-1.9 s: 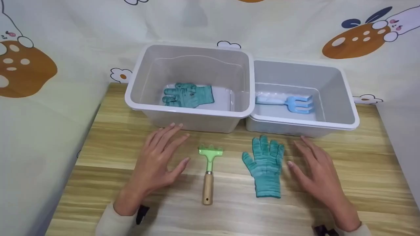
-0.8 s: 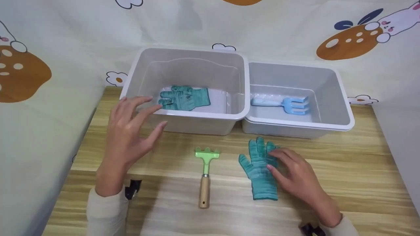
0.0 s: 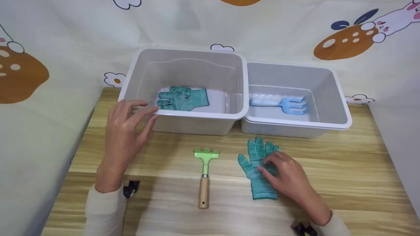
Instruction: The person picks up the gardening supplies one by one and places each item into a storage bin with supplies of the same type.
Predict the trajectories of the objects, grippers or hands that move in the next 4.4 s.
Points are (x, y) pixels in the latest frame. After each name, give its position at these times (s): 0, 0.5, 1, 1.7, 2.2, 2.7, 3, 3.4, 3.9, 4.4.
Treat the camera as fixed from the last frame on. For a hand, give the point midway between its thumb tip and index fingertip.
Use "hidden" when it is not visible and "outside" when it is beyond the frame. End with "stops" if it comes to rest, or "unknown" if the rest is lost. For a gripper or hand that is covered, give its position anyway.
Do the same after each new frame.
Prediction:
teal striped gardening glove: (260, 169) (260, 168) (259, 168) (259, 167) (258, 166) (257, 165) (257, 163) (255, 163) (254, 162) (254, 159)
right hand: (258, 169) (256, 170) (256, 172) (257, 170) (258, 169) (260, 168) (260, 168) (261, 167) (260, 164) (261, 160)

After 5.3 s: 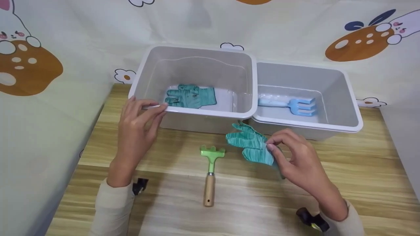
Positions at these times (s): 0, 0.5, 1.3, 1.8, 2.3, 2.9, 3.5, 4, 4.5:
teal striped gardening glove: (258, 146) (258, 138) (259, 124) (254, 108) (249, 97) (244, 85) (230, 76) (220, 73) (215, 69)
right hand: (265, 149) (266, 139) (267, 120) (264, 105) (258, 93) (253, 79) (238, 71) (227, 68) (221, 63)

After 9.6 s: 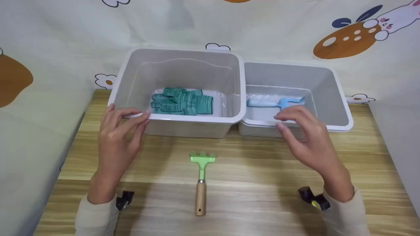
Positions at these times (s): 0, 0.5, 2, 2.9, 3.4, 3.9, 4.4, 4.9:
left hand: (145, 120) (146, 120) (145, 119) (166, 131) (187, 149) (195, 157) (197, 172) (199, 179)
right hand: (274, 124) (294, 131) (308, 131) (310, 129) stops

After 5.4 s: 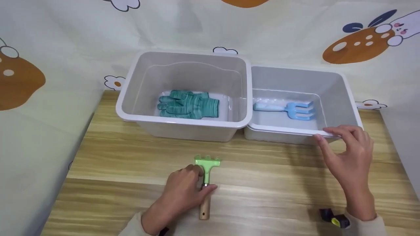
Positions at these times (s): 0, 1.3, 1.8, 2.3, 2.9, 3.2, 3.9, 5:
green hand rake with wooden handle: (205, 184) (203, 182) (204, 183) (204, 182) (203, 180) (206, 182) (210, 173) (213, 158)
left hand: (206, 185) (201, 184) (204, 184) (205, 184) (207, 182) (211, 184) (215, 175) (218, 161)

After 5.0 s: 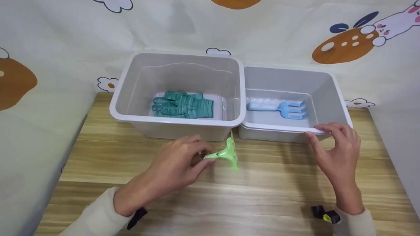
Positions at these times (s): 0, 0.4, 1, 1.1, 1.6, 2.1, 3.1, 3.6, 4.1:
green hand rake with wooden handle: (207, 156) (211, 145) (214, 131) (216, 129) (216, 114) (222, 101) (233, 81) (244, 77) (255, 73)
left hand: (212, 160) (215, 150) (218, 136) (218, 134) (218, 120) (222, 107) (233, 88) (242, 83) (253, 77)

